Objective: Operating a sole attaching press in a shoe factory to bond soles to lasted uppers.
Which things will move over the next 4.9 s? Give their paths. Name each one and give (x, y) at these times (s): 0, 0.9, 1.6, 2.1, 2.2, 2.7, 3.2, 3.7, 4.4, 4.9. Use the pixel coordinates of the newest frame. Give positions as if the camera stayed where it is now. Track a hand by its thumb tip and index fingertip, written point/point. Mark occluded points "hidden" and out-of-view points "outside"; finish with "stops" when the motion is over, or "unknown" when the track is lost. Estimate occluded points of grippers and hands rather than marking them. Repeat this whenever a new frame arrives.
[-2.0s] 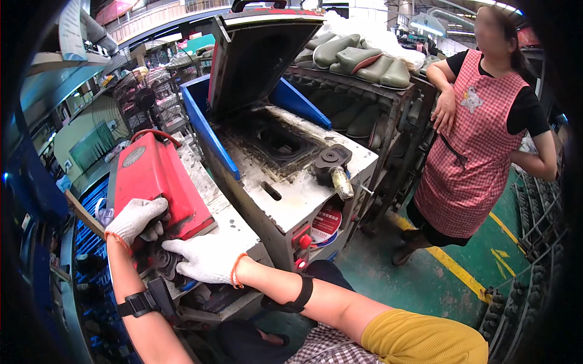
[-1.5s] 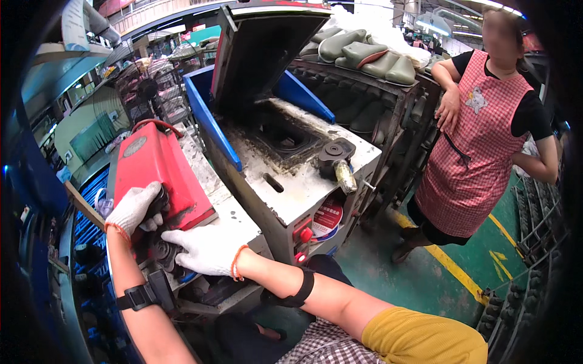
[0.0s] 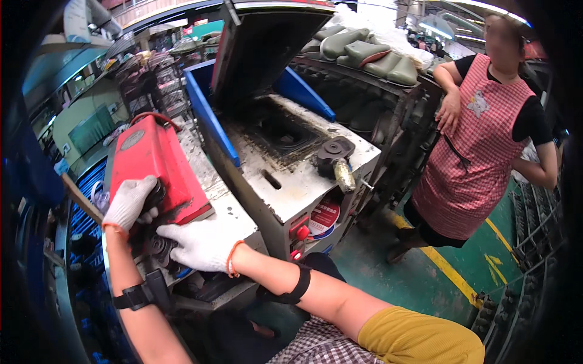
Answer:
black shoe on green last: hidden hidden hidden (105, 279) (139, 229) (281, 116) (278, 133) (291, 109) hidden hidden
red press lid with black handle: (266, 50) (266, 50) (266, 50) (266, 50) (266, 50) (266, 50) (247, 49) (277, 52) (276, 110) (273, 103)
left hand: (154, 177)/(155, 198) outside outside (119, 345)/(114, 290) (130, 303)/(131, 248) (257, 81)/(230, 66) outside (290, 18)/(272, 14) (297, 137)/(302, 119) (299, 143)/(304, 119)
right hand: (177, 248)/(165, 226) (186, 251)/(175, 229) (179, 252)/(167, 233) (183, 263)/(165, 218) (196, 244)/(178, 193) (282, 104)/(279, 98) (267, 135)/(274, 115) (317, 135)/(312, 121) (346, 184)/(337, 171) (332, 125)/(327, 114)

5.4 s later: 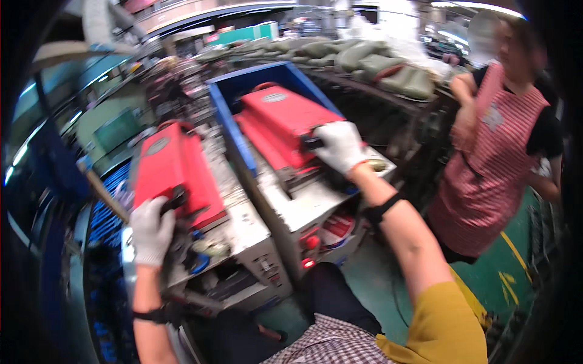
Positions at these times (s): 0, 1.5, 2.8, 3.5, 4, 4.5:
left hand: (171, 205)/(167, 199) (192, 195)/(177, 203) stops

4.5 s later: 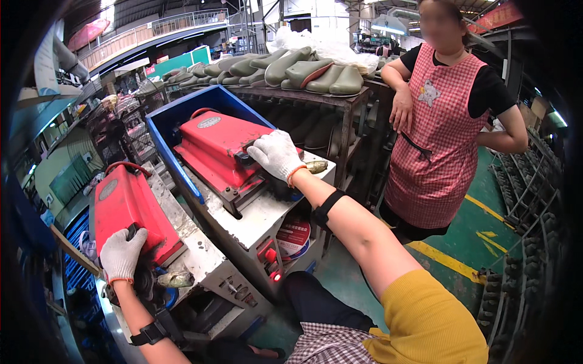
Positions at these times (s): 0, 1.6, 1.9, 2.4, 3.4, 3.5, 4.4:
black shoe on green last: hidden hidden hidden hidden (120, 225) (119, 222) (94, 314)
red press lid with black handle: (130, 214) (130, 214) (130, 214) (130, 214) (96, 166) (89, 166) (80, 183)
cam latch with taped lever: (153, 280) (153, 280) (152, 281) (146, 285) (142, 289) stops
left hand: (143, 231)/(131, 241) (147, 233)/(136, 241) (140, 242)/(132, 250) (141, 247)/(132, 248) (80, 187)/(67, 162) (82, 189)/(67, 163) (84, 331)/(86, 300)
right hand: (249, 152)/(257, 154) (234, 185)/(230, 181) (163, 281)/(149, 273) (149, 314)/(140, 302) (129, 255)/(132, 245) (129, 246)/(133, 235) (112, 318)/(92, 287)

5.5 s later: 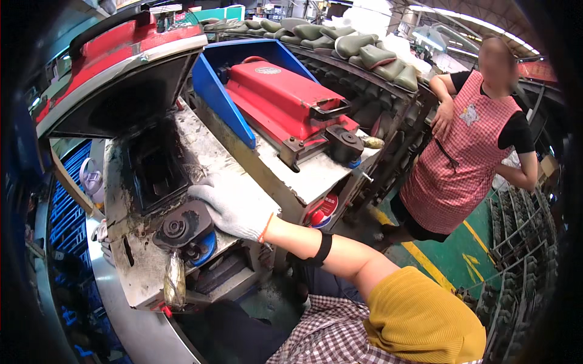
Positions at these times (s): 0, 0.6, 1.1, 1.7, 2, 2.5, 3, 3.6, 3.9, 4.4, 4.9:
black shoe on green last: hidden outside (99, 329) (148, 166) (148, 161) (168, 185) hidden hidden hidden hidden hidden
red press lid with black handle: (282, 98) (282, 98) (282, 98) (282, 98) (282, 98) (282, 98) (282, 98) (282, 98) (282, 98) (282, 98) (296, 72)
red press lid with black handle: (118, 77) (118, 77) (118, 77) (118, 77) (122, 75) (141, 140) (157, 153) (151, 155) stops
cam latch with taped lever: (179, 237) (179, 237) (179, 237) (179, 237) (179, 237) (179, 237) (172, 238) (190, 228) stops
right hand: (207, 204)/(197, 192) (213, 197)/(200, 187) (118, 316)/(93, 238) (135, 165)/(141, 136) (127, 182)/(144, 155) (209, 277)/(199, 279) (174, 274)/(154, 288) (317, 169)/(302, 157) (359, 130)/(353, 134) (359, 156)/(361, 149) (352, 170)/(354, 152)

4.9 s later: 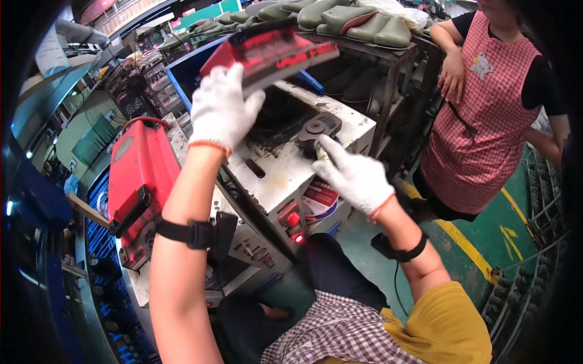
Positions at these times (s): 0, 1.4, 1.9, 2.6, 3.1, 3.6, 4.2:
black shoe on green last: (273, 114) (287, 206) (314, 259) (304, 252) (255, 216) (140, 339) (118, 336)
red press lid with black handle: (269, 59) (256, 35) stops
left hand: (257, 95)/(239, 68) (229, 190)/(229, 136) (301, 263)/(275, 218) (231, 222)/(246, 201) (281, 288)/(217, 250) (145, 353)/(144, 344) (118, 328)/(131, 342)
right hand: (318, 167)/(327, 141) (357, 220)/(322, 212) (326, 269)/(313, 254) (326, 255)/(296, 272) (315, 241)/(289, 236) (267, 253)/(255, 234) (289, 201)/(281, 192)

